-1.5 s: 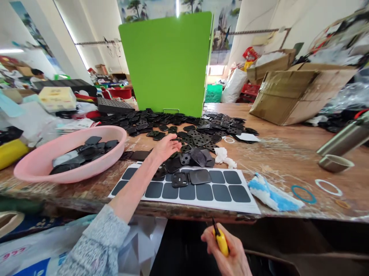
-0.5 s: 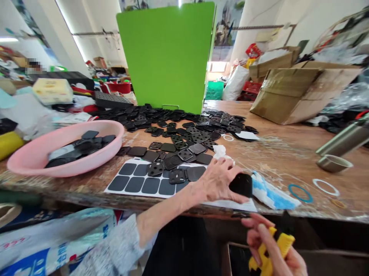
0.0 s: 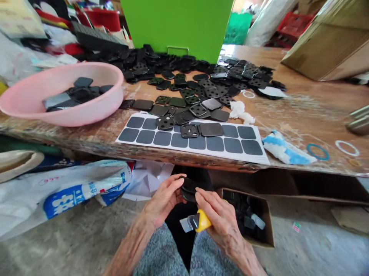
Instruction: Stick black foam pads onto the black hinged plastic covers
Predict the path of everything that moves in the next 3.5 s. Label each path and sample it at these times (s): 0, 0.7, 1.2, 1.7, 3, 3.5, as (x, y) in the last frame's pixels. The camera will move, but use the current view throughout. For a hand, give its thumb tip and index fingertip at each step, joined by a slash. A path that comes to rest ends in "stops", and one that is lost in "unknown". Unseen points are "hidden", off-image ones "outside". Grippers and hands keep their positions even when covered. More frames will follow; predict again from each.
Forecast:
yellow utility knife: (201, 222) (200, 220) (228, 198) (219, 204) (209, 213) (219, 212)
left hand: (184, 178)/(185, 176) (188, 190)/(187, 177) (181, 191)/(184, 193) (180, 187)/(180, 188) (172, 183)/(178, 187) (178, 184)/(180, 189)
right hand: (206, 208)/(193, 197) (200, 213)/(190, 201) (213, 189)/(213, 190) (205, 195)/(208, 197) (197, 205)/(201, 209) (207, 201)/(209, 205)

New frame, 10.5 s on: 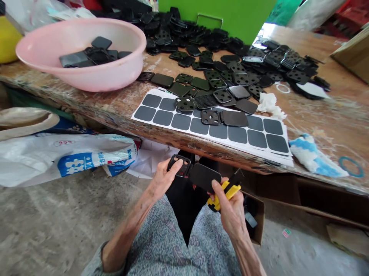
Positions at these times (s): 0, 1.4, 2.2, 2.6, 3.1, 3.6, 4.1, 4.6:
yellow utility knife: (225, 192) (206, 194) (201, 196) (199, 193) (186, 179) (202, 168) (201, 191) (207, 190)
black hinged plastic cover: (194, 172) (182, 170) (179, 170) (177, 168) (175, 161) (171, 173) (172, 171) (175, 172)
left hand: (185, 161)/(188, 165) (173, 148)/(178, 154) (160, 149)/(173, 141) (168, 154)/(177, 144) (177, 163)/(183, 154) (176, 170)/(183, 164) (166, 152)/(173, 149) (168, 153)/(176, 152)
right hand: (212, 182)/(214, 189) (198, 182)/(200, 185) (196, 182)/(199, 182) (195, 179)/(195, 177) (197, 179)/(186, 170) (203, 173)/(200, 172) (191, 181)/(190, 180) (194, 183)/(194, 181)

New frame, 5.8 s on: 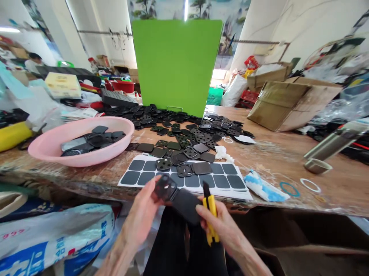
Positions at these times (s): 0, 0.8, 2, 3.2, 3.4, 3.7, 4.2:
yellow utility knife: (210, 214) (223, 159) outside (216, 252) (214, 253) (209, 261) (184, 241)
black hinged plastic cover: (178, 199) (208, 154) stops
black hinged plastic cover: hidden hidden (180, 236) (184, 235) (184, 228) (181, 230) (165, 221)
left hand: (158, 179)/(162, 177) (186, 134)/(181, 133) (177, 228)/(180, 213) (172, 229)/(177, 232) (169, 225)/(175, 217) (162, 215)/(173, 207) (171, 219)/(173, 210)
right hand: (196, 204)/(196, 200) (213, 155)/(215, 156) (195, 263)/(182, 242) (206, 235)/(208, 238) (205, 236)/(206, 240) (201, 241)/(203, 243) (192, 238)/(182, 226)

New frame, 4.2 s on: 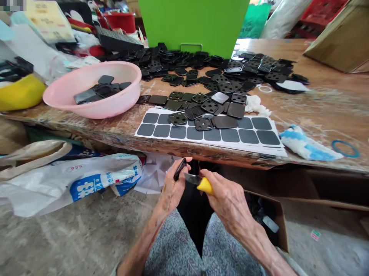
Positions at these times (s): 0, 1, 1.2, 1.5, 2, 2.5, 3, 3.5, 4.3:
yellow utility knife: (203, 185) (240, 183) (268, 174) (329, 120) (326, 123) stops
black hinged plastic cover: (183, 168) (206, 189) (216, 178) (229, 165) (240, 152) (260, 132) (277, 129) (274, 138) (271, 138)
blue and white cloth: (306, 146) (306, 146) (306, 146) (306, 146) (306, 146) (309, 133) (346, 135) (346, 137) (341, 139)
left hand: (189, 167)/(191, 159) (200, 176)/(200, 170) unknown
right hand: (211, 184)/(201, 174) (230, 190)/(235, 195) (261, 170)/(258, 174) (328, 122)/(326, 123) (306, 123)/(307, 129) (313, 118)/(308, 120) (289, 127)/(277, 131) (284, 125)/(274, 129) (284, 124)/(275, 127)

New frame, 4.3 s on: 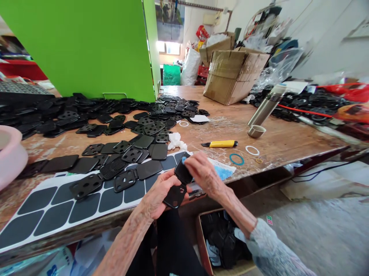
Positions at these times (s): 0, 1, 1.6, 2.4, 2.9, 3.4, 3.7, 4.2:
black hinged plastic cover: (179, 183) (151, 195) (121, 239) outside outside outside outside outside
blue and white cloth: (219, 169) (210, 172) stops
crumpled white tissue: (176, 142) (176, 142) (182, 146) (148, 249) (142, 239) (167, 246) (136, 253) (160, 240)
left hand: (184, 182)/(186, 176) (153, 197)/(161, 189) (120, 246)/(133, 229) outside outside outside outside outside
right hand: (186, 165)/(182, 168) (187, 147)/(182, 138) (183, 147)/(176, 145) (151, 256)/(133, 250) (145, 241)/(140, 245) (164, 256)/(162, 235) outside/(124, 271) (157, 239)/(155, 238)

